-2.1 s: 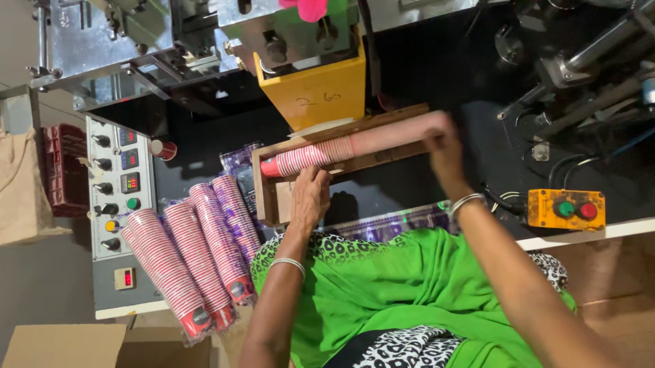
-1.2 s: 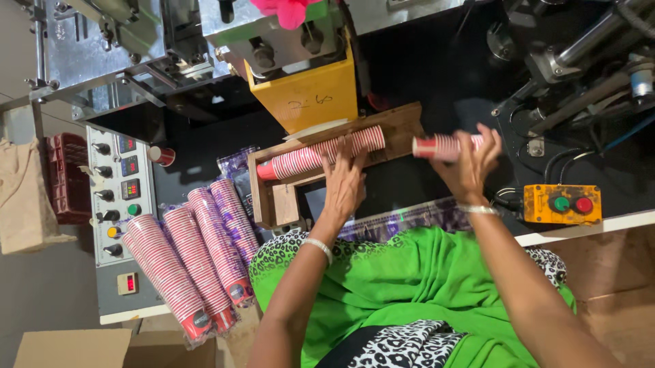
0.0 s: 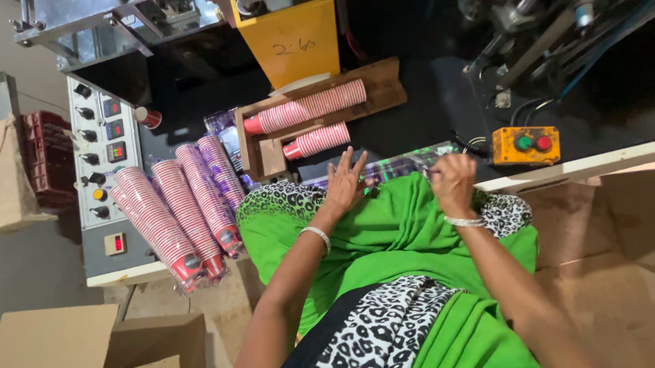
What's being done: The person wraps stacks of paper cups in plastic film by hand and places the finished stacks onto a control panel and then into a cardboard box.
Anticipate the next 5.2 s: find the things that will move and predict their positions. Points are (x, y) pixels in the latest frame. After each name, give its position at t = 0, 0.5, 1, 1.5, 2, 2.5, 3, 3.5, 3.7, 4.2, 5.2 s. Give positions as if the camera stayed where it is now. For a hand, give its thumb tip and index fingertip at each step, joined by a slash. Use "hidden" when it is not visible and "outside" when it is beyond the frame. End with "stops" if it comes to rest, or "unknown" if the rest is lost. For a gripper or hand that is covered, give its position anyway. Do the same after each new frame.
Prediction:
long stack of red paper cups: (306, 108) (306, 108) (306, 108) (306, 108) (306, 108) (306, 108) (330, 126) (385, 200) (373, 205) (390, 219) (396, 212)
clear printed plastic sleeve: (409, 166) (391, 176) (385, 186) (388, 181) (366, 173) (320, 162) (308, 164) (343, 165) (336, 164) (341, 154) (389, 106)
left hand: (366, 185)/(368, 156) (386, 166)/(378, 158) (375, 173)/(376, 168) (381, 169)/(380, 168) (367, 166)/(360, 164) (291, 140)/(288, 142) (275, 125)/(275, 128) (346, 143)/(350, 139) (332, 147)/(338, 136) (343, 128)/(349, 121) (405, 163)/(402, 154)
right hand: (439, 176)/(438, 170) (399, 174)/(416, 177) (387, 180)/(388, 174) (389, 163)/(390, 157) (379, 156)/(377, 150) (364, 168)/(360, 166) (366, 141)/(363, 129) (388, 153)/(374, 145) (369, 154)/(360, 142) (403, 170)/(365, 168) (406, 142)/(390, 127)

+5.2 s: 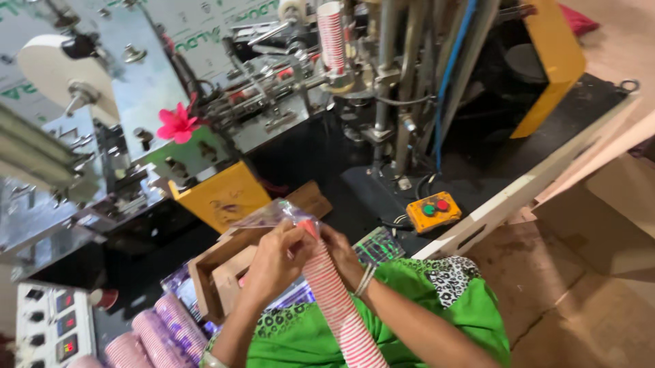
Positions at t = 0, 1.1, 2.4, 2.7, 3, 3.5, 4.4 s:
long stack of red paper cups: (336, 302) (296, 274) (306, 333) (292, 346) (319, 340) (268, 147) (335, 314)
clear printed plastic sleeve: (292, 220) (298, 277) (324, 303) (311, 315) (330, 321) (278, 154) (332, 309)
left hand: (313, 255)/(309, 250) (367, 307)/(360, 303) (297, 275)/(305, 276) (279, 269)/(287, 260) (323, 344)/(318, 294) (324, 270)/(328, 260) (333, 287)/(337, 289)
right hand: (318, 240)/(305, 233) (374, 310)/(350, 300) (395, 257)/(374, 251) (372, 283)/(354, 294) (350, 300)/(343, 289) (369, 235)/(363, 226) (333, 278)/(319, 267)

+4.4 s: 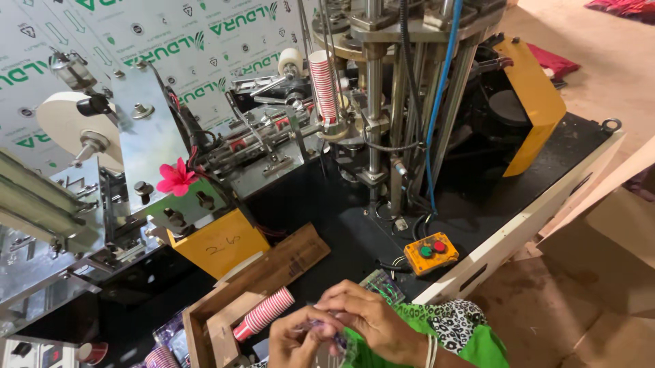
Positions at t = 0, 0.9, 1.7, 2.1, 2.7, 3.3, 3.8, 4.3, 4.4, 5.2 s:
long stack of red paper cups: (334, 350) (299, 346) outside outside outside outside outside outside outside outside
short stack of red paper cups: (264, 313) (264, 313) (264, 313) (264, 313) (261, 322) (244, 316) (279, 261) (224, 307) stops
clear printed plastic sleeve: (330, 342) (293, 338) outside (306, 367) outside outside outside outside outside outside
left hand: (335, 328)/(338, 330) (310, 319)/(300, 308) (327, 350)/(328, 340) (300, 362)/(303, 348) outside outside outside outside outside outside
right hand: (334, 317)/(319, 306) outside/(316, 318) (362, 346)/(352, 332) (351, 315)/(348, 322) (278, 321)/(273, 301) (268, 315)/(251, 297) (289, 276)/(292, 251) outside outside outside

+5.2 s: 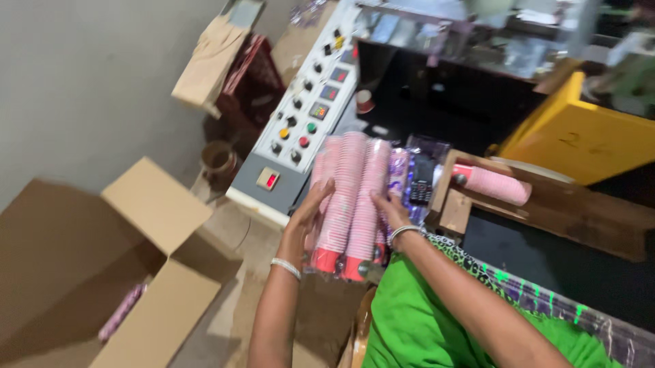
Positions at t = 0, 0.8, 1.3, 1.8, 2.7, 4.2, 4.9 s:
long stack of red paper cups: (366, 210) (317, 251) (269, 355) hidden hidden hidden hidden
clear printed plastic sleeve: (366, 210) (317, 251) (269, 355) hidden hidden hidden hidden
bunch of wrapped cup stacks: (340, 202) (349, 208) (311, 322) (13, 291) hidden hidden hidden
bunch of wrapped cup stacks: hidden (310, 193) (310, 193) (310, 193) (316, 203) (335, 208) hidden
left hand: (334, 183)/(330, 177) (324, 202)/(343, 197) (297, 320)/(323, 307) (61, 330)/(75, 302) (346, 214)/(302, 178) (354, 230)/(315, 191) (349, 209)/(323, 192)
right hand: (372, 195)/(380, 192) (355, 210)/(364, 183) (320, 314)/(318, 275) (277, 295)/(256, 251) (465, 301)/(476, 278) (464, 302)/(475, 279) (458, 301)/(468, 280)

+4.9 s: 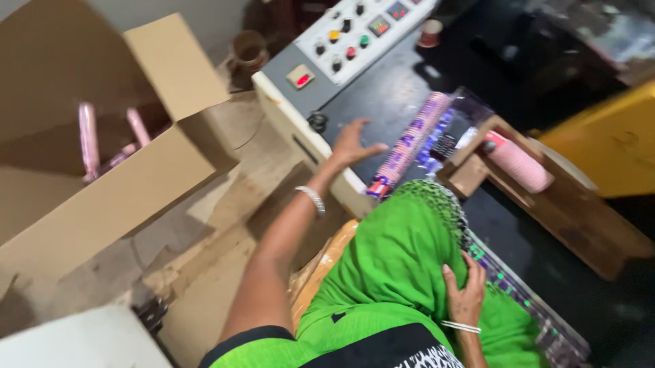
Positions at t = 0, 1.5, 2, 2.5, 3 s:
clear printed plastic sleeve: hidden (532, 302) (531, 317) (534, 311) (578, 360)
left hand: (381, 144)/(361, 117) (464, 252)/(484, 217) (496, 271)/(512, 267) (481, 273)/(519, 270) (552, 333)/(559, 335)
right hand: (445, 267)/(463, 253) (510, 308)/(517, 302) (588, 354)/outside (553, 365)/(558, 364) outside

